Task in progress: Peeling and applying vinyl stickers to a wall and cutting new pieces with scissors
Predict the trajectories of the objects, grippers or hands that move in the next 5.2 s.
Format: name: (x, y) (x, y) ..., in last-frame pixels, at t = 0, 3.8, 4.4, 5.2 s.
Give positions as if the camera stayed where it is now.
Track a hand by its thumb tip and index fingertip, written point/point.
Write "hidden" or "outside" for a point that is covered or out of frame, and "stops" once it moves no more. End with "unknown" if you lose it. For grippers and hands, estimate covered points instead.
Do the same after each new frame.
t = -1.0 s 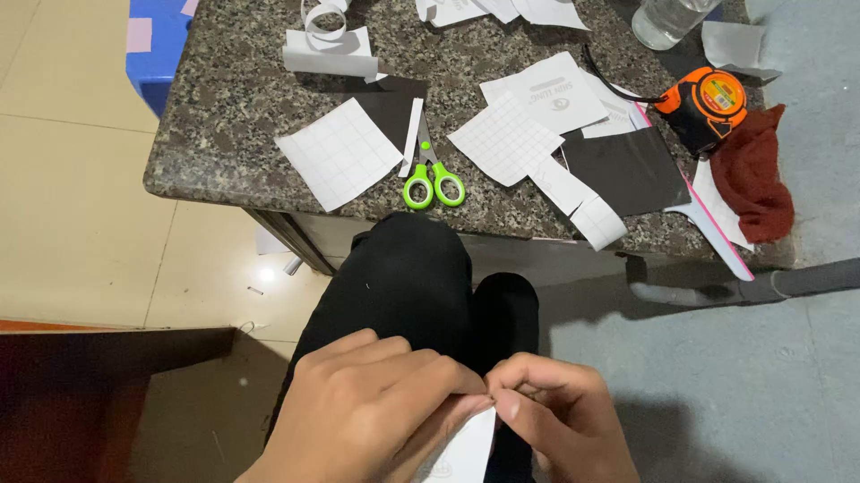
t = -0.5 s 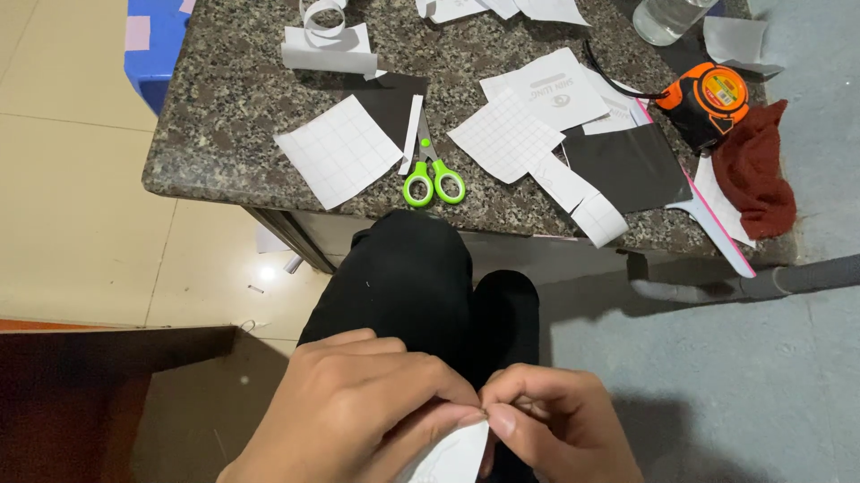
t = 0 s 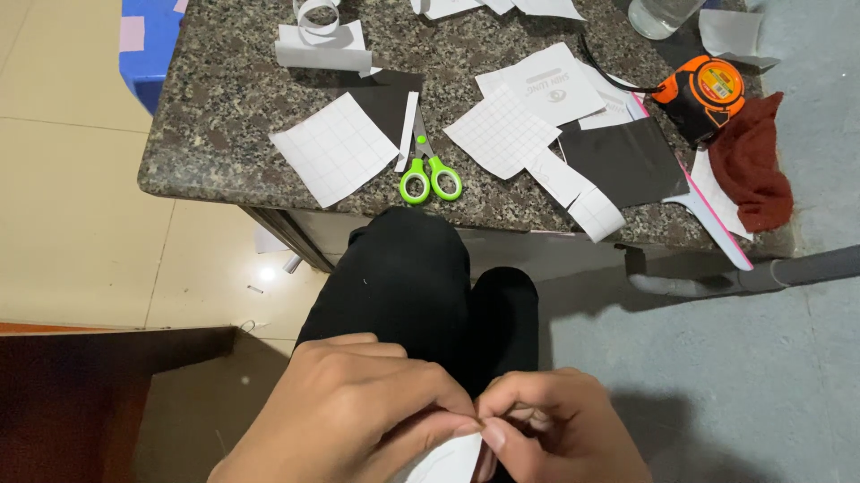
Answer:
black vinyl sticker with white backing: (447, 463) outside outside outside
left hand: (469, 412)/(460, 422) outside outside outside
right hand: (490, 426)/(495, 445) outside outside outside

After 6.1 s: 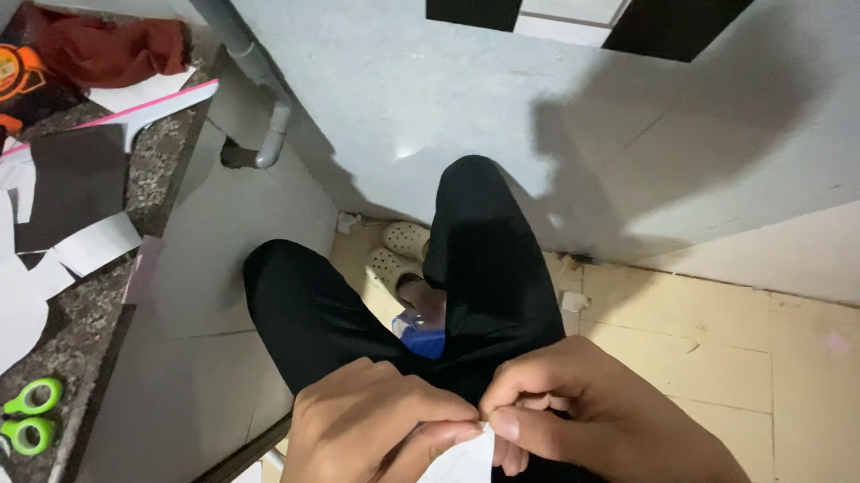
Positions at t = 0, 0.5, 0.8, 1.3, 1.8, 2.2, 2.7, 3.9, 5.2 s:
black vinyl sticker with white backing: (462, 460) (474, 438) (480, 400) (463, 373) (454, 370) (448, 347) (425, 327) hidden hidden
left hand: (474, 404)/(479, 421) (487, 390)/(496, 396) (488, 358)/(494, 362) (470, 334)/(473, 343) (461, 323)/(460, 340) (416, 325)/(419, 304) (426, 297)/(431, 306) (457, 373)/(474, 391) (442, 323)/(456, 321)
right hand: (493, 416)/(498, 464) (502, 405)/(504, 453) (498, 375)/(510, 422) (489, 350)/(494, 386) (472, 347)/(479, 374) (509, 312)/(525, 344) (506, 349)/(499, 367) (462, 328)/(475, 361) (458, 335)/(475, 361)

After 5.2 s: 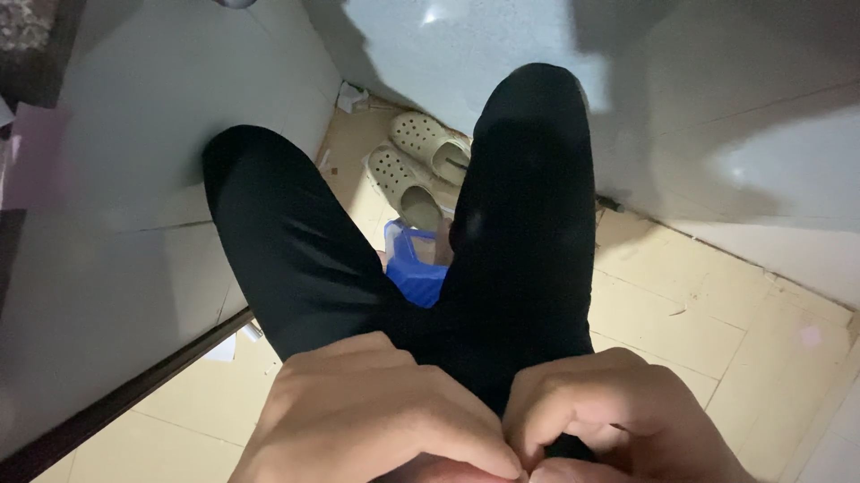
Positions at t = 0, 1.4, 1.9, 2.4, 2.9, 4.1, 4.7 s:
black vinyl sticker with white backing: hidden (504, 471) (501, 474) (499, 475) (497, 471) (489, 408) (474, 430)
left hand: (507, 478)/(527, 458) (512, 414)/(518, 450) (504, 414)/(515, 452) (512, 418)/(520, 449) (508, 408)/(519, 437) (458, 387)/(447, 338) (529, 436)/(529, 430)
right hand: (518, 466)/(526, 476) (526, 450)/(524, 466) (522, 453)/(515, 470) (522, 449)/(513, 466) (526, 444)/(509, 459) (618, 410)/(614, 395) (568, 447)/(569, 434)

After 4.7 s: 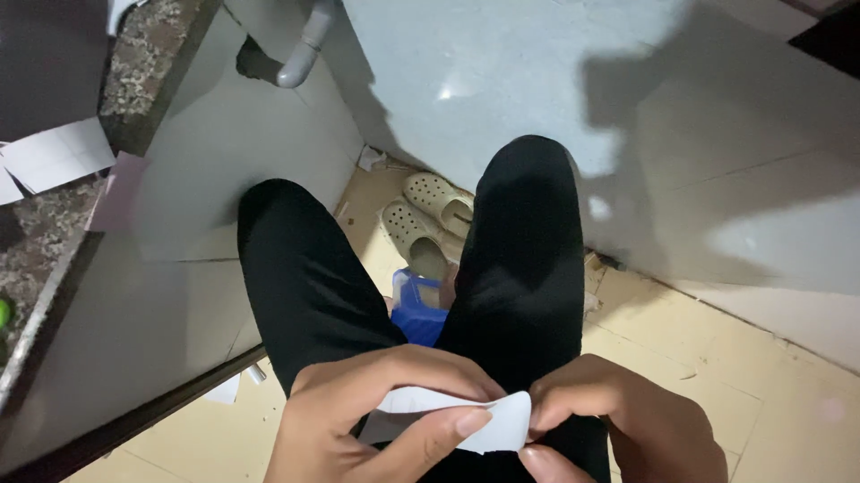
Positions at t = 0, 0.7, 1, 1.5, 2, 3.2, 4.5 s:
black vinyl sticker with white backing: (450, 412) (457, 419) (445, 370) (431, 349) (422, 363) (415, 373) (425, 366)
left hand: (487, 407)/(489, 406) (523, 416)/(526, 415) (516, 387)/(509, 366) (493, 356)/(470, 340) (494, 368)/(472, 358) (483, 375)/(461, 366) (489, 367)/(471, 359)
right hand: (527, 436)/(529, 427) (530, 433)/(528, 425) (523, 401)/(514, 402) (499, 376)/(493, 379) (510, 373)/(490, 396) (495, 386)/(482, 400) (501, 389)/(488, 405)

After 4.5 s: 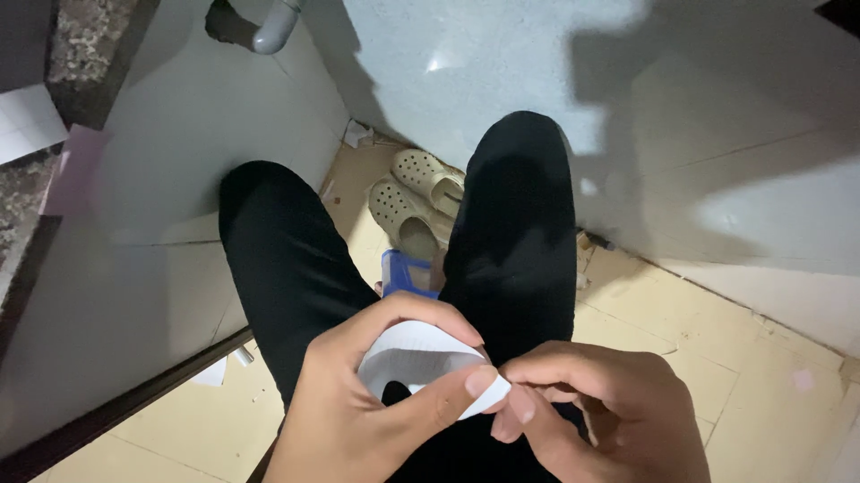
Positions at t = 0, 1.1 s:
black vinyl sticker with white backing: (423, 362) (495, 311)
left hand: (493, 364)/(473, 354) (509, 356)/(503, 347)
right hand: (505, 385)/(490, 400) (502, 360)/(502, 379)

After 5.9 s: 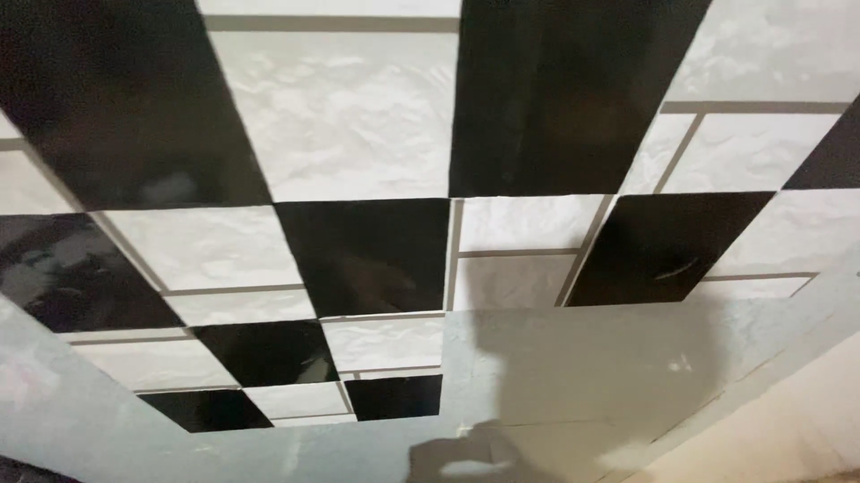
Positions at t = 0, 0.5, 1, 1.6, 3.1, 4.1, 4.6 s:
black vinyl sticker with white backing: hidden (482, 452) (501, 386) (502, 369) stops

